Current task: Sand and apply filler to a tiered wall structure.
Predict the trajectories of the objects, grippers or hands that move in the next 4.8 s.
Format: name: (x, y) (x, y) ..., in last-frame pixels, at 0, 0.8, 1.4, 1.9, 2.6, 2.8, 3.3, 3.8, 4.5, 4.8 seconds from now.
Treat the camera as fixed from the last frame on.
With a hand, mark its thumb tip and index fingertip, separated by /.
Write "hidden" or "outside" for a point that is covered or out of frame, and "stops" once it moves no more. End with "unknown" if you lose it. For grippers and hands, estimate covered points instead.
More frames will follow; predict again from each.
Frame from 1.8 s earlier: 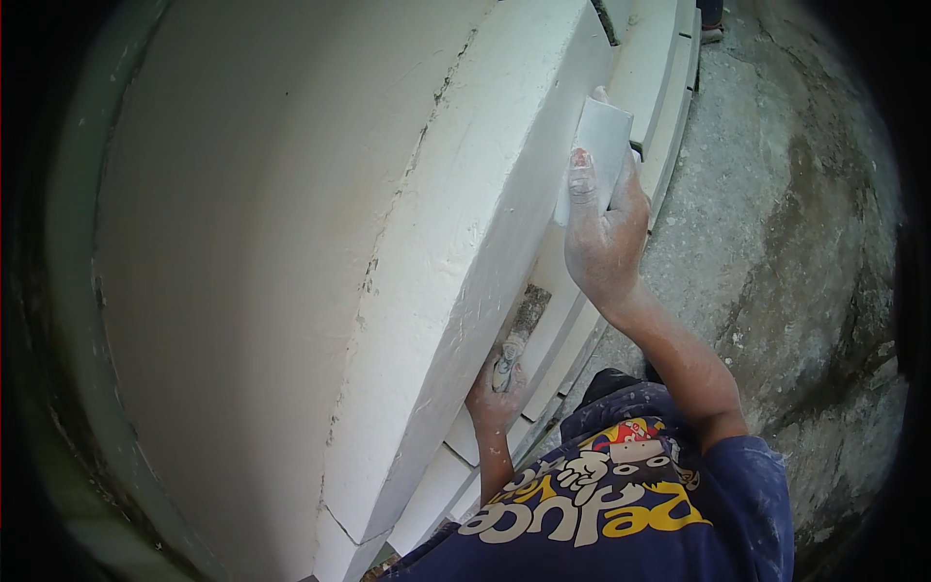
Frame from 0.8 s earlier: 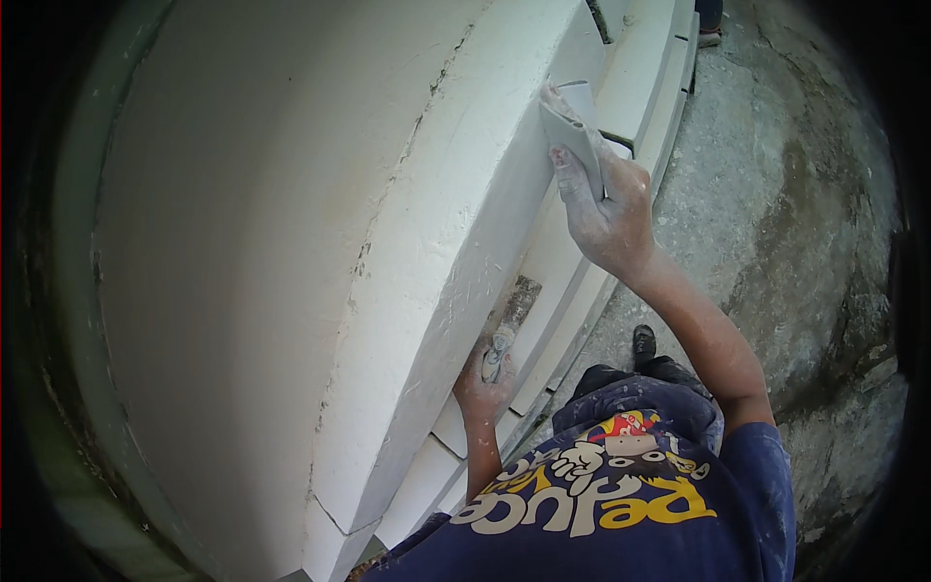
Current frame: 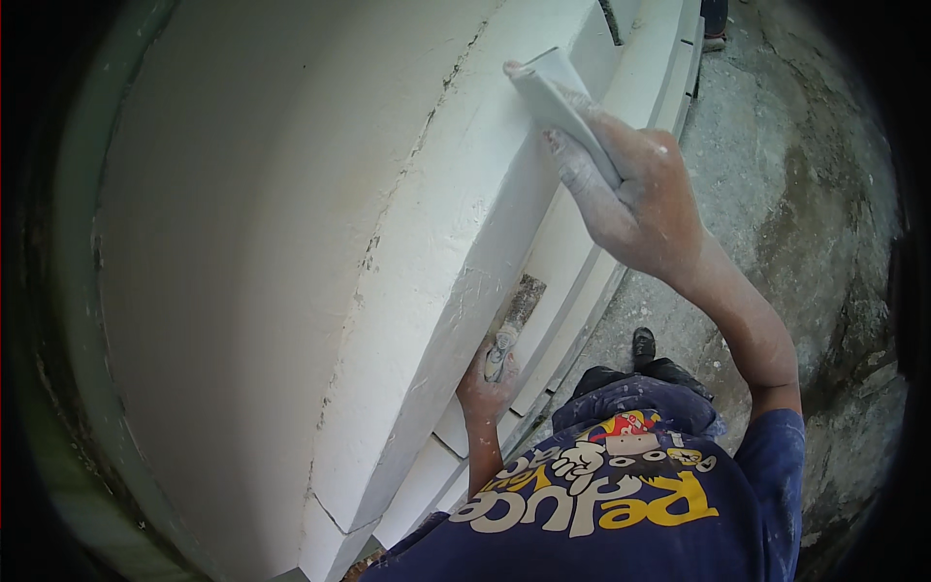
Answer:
folded gray sandpaper: (563, 111) (532, 180) (597, 132) (470, 357) (530, 263) (629, 103) (569, 177) (612, 87) (642, 35) (627, 65)
metal putty knife: (512, 327) (508, 326) (511, 328) (529, 305) (524, 341) (530, 333) (516, 343) (508, 348) stops
left hand: (506, 355)/(490, 344) (504, 355)/(489, 341) (506, 357)/(490, 343) (513, 353)/(496, 335) (521, 361)/(508, 345) (523, 360)/(510, 345) (507, 370)/(493, 359) (502, 375)/(486, 362) stops
right hand: (561, 160)/(532, 87) (531, 223)/(493, 161) (569, 151)/(581, 91) (487, 331)/(449, 309) (513, 276)/(494, 242) (598, 133)/(600, 81) (549, 212)/(539, 147) (582, 136)/(556, 109) (600, 111)/(587, 47) (606, 95)/(605, 33)

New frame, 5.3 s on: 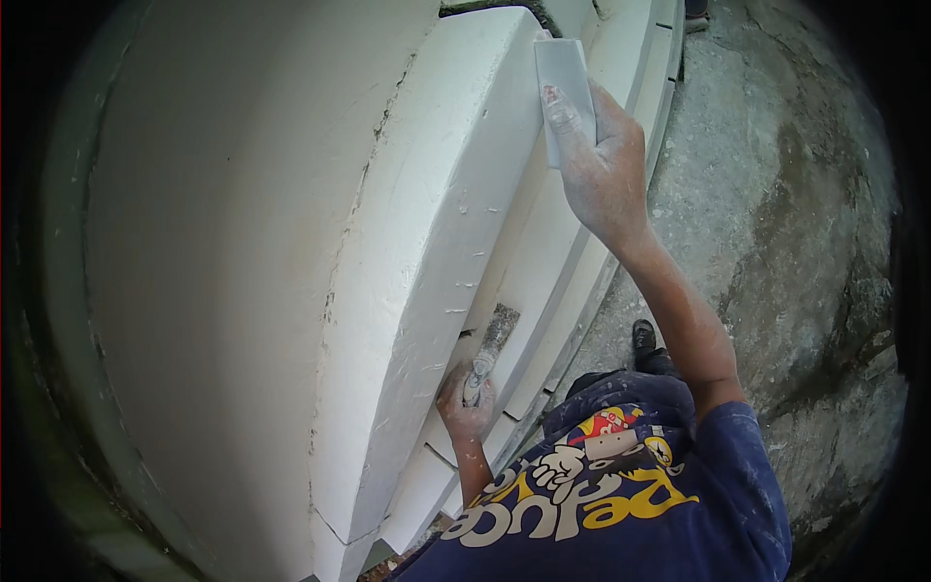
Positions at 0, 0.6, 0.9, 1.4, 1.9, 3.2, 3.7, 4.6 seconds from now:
folded gray sandpaper: (566, 102) (566, 88) (570, 79) (569, 93) (566, 106) (544, 148) (564, 93) (442, 350)
metal putty knife: (487, 354) (487, 352) (488, 353) (489, 354) (490, 355) (491, 351) (495, 348) (481, 376)
right hand: (547, 92)/(546, 71) (548, 85)/(538, 79) (553, 82)/(545, 73) (550, 96)/(550, 75) (548, 105)/(555, 75) (519, 171)/(510, 120) (540, 109)/(547, 53) (450, 335)/(400, 323)

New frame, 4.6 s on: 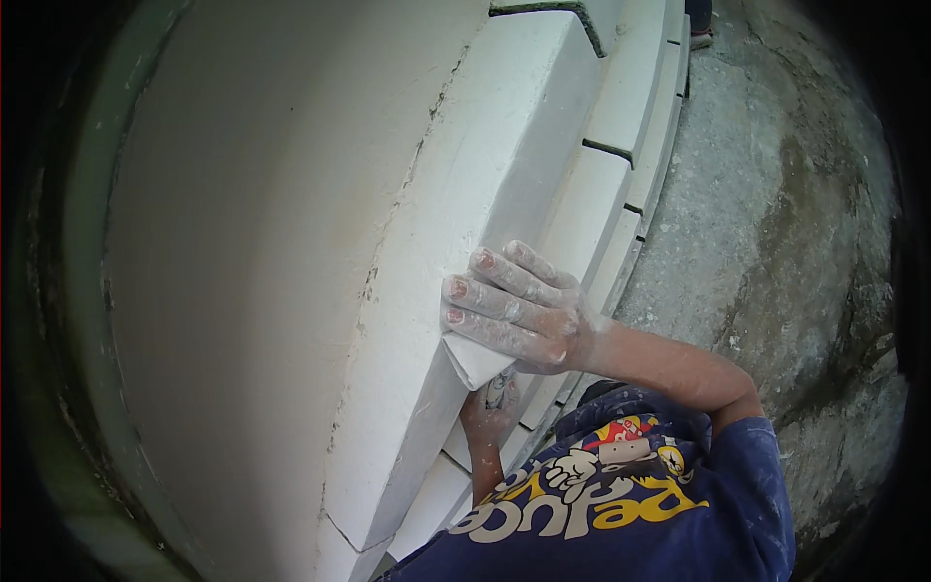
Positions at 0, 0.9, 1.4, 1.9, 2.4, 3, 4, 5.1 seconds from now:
folded gray sandpaper: (479, 342) (528, 211) (524, 241) (500, 310) (517, 269) (557, 180) (556, 197) (592, 105)
metal putty knife: (499, 383) (509, 358) (509, 359) (505, 367) (509, 360) stops
right hand: (484, 330)/(442, 310) (528, 236)/(517, 172) (524, 249)/(500, 196) (511, 296)/(479, 270) (518, 266)/(488, 220) (552, 201)/(540, 141) (549, 219)/(534, 159) (561, 111)/(558, 62)

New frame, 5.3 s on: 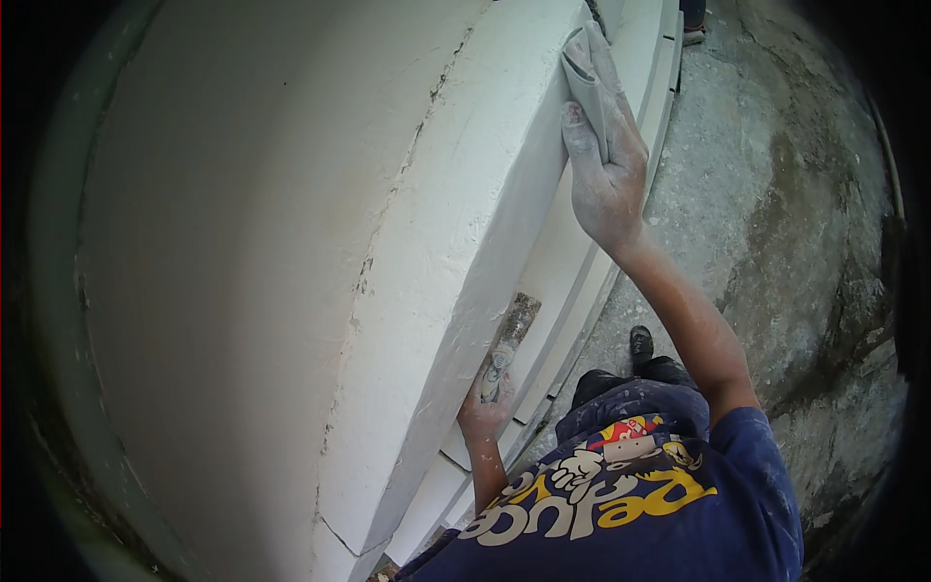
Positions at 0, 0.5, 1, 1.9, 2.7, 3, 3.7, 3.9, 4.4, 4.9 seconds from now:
folded gray sandpaper: (586, 90) (514, 357) (503, 372) (507, 371) (497, 368) (498, 367) (501, 363) (498, 365) (510, 354) (528, 359)
metal putty knife: (506, 346) (517, 353) (523, 353) (519, 353) (514, 350) (519, 344) (520, 348) (518, 347) (528, 337) (547, 351)
left hand: (502, 374)/(488, 362) (517, 381)/(488, 356) (506, 378)/(482, 360) (504, 376)/(489, 366) (499, 372)/(484, 365) (502, 365)/(483, 353) (503, 369)/(489, 360) (499, 367)/(485, 358) (509, 361)/(494, 351) (529, 367)/(519, 360)
right hand: (553, 118)/(554, 66) (517, 386)/(492, 365) (501, 379)/(480, 351) (552, 162)/(568, 56) (550, 214)/(580, 120) (455, 405)/(428, 345) (640, 114)/(651, 52) (548, 208)/(590, 128) (521, 183)/(558, 79) (593, 205)/(592, 140)

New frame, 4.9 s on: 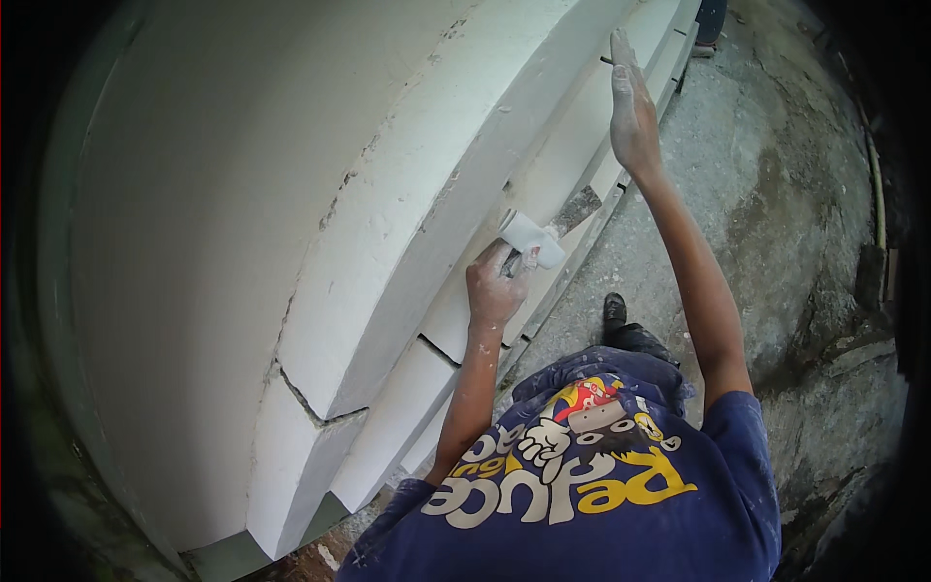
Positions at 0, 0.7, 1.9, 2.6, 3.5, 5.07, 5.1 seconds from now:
folded gray sandpaper: (531, 240) (434, 380) (397, 463) (399, 458) (423, 386) (561, 192) (560, 202)
metal putty knife: (551, 233) (464, 354) (417, 383) (421, 369) (471, 279) (575, 124) (571, 127)
left hand: (532, 247)/(521, 242) (426, 388)/(432, 369) (413, 458)/(373, 448) (413, 440)/(366, 427) (451, 383)/(370, 366) (579, 189)/(527, 166) (575, 195)/(525, 172)
right hand: (615, 74)/(615, 40) (470, 391)/(444, 352) (407, 379)/(421, 338) (408, 361)/(436, 311) (459, 262)/(491, 222) (562, 121)/(576, 94) (562, 124)/(578, 95)

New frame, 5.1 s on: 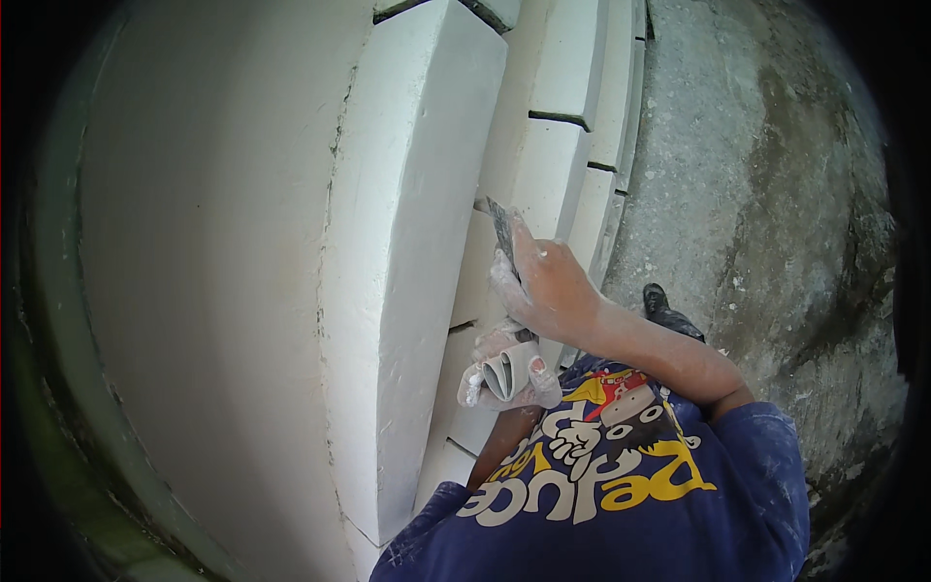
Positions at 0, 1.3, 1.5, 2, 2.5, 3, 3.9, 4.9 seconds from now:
folded gray sandpaper: (511, 371) (515, 310) (507, 323) (486, 399) (488, 392) (518, 397) (532, 438) (508, 475)
metal putty knife: (511, 268) (529, 246) (508, 257) (478, 347) (483, 333) (520, 338) (535, 395) (442, 514)
left hand: (529, 349)/(470, 355) (534, 303)/(502, 295) (521, 314)/(496, 305) (490, 380)/(472, 384) (498, 377)/(478, 376) (524, 380)/(505, 379) (545, 426)/(521, 426) (516, 467)/(500, 462)
right hand: (499, 269)/(514, 206) (517, 236)/(516, 199) (499, 248)/(494, 207) (516, 386)/(494, 355) (560, 204)/(527, 185) (584, 125)/(562, 99) (534, 418)/(521, 386) (468, 517)/(427, 516)

